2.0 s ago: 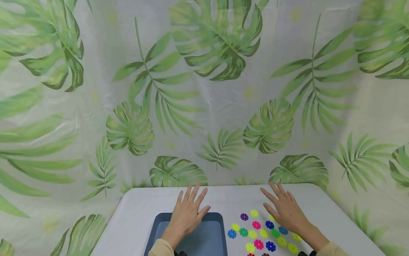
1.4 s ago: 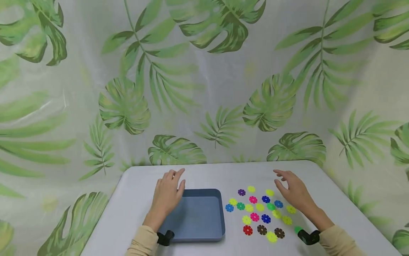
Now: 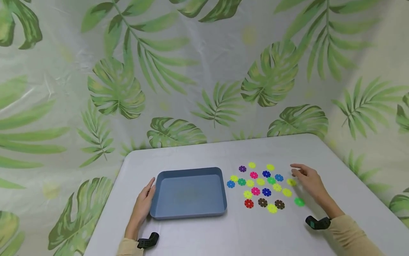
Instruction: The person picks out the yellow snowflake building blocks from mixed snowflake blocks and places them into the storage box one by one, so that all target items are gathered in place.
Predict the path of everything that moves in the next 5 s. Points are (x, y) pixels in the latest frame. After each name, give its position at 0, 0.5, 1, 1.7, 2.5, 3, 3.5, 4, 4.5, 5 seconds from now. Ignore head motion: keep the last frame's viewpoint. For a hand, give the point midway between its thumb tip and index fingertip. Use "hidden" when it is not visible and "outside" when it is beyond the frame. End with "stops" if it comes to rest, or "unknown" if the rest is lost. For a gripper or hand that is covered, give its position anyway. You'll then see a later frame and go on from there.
yellow snowflake block: (291, 182) (291, 182) (291, 182) (291, 181) (290, 179) (267, 164) (225, 161) (192, 172) (174, 180) (168, 183)
right hand: (293, 166) (295, 170) (293, 179) (291, 181) (290, 180) (268, 165) (226, 162) (194, 171) (176, 179) (170, 182)

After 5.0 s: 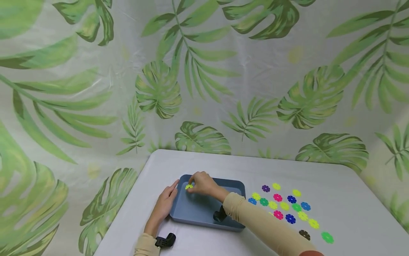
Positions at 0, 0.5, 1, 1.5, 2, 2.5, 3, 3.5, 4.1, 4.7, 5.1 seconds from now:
right hand: (191, 186) (189, 188) (187, 189) (186, 188) (186, 188) (189, 186) (207, 178) (240, 178) (277, 185) (295, 189) (298, 192)

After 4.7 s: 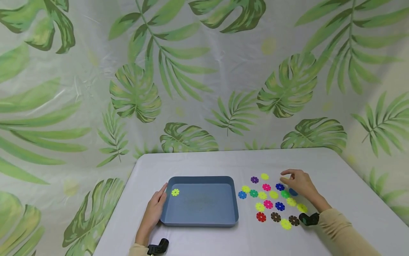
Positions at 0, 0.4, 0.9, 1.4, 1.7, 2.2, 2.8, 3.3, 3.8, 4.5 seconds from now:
yellow snowflake block: (283, 180) (283, 180) (284, 180) (285, 180) (285, 180) (279, 176) (260, 170) (237, 167) (213, 172) (187, 183)
right hand: (282, 176) (285, 179) (286, 180) (286, 181) (286, 181) (281, 178) (263, 171) (240, 169) (215, 172) (190, 183)

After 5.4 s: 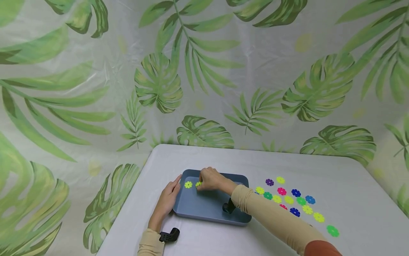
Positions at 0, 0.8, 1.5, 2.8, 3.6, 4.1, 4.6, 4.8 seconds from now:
right hand: (201, 185) (202, 184) (215, 174) (257, 178) (283, 187) (297, 191) (304, 194) (307, 197)

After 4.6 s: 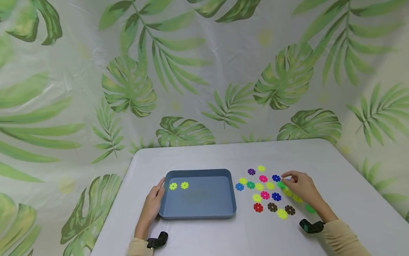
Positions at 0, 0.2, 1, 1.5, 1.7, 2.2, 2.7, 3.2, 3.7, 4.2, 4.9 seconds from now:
yellow snowflake block: (288, 192) (288, 192) (288, 192) (287, 191) (287, 191) (288, 191) (288, 188) (269, 177) (245, 170) (225, 168) (204, 172)
right hand: (283, 178) (286, 180) (291, 191) (289, 192) (289, 192) (290, 192) (290, 190) (272, 178) (248, 171) (228, 169) (208, 172)

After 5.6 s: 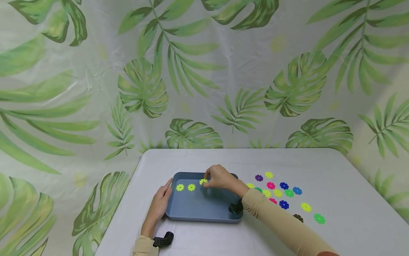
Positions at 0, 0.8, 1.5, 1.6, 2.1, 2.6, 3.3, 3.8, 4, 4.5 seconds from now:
right hand: (206, 182) (206, 187) (207, 186) (207, 186) (208, 184) (220, 176) (262, 182) (292, 197) (297, 201) (299, 206)

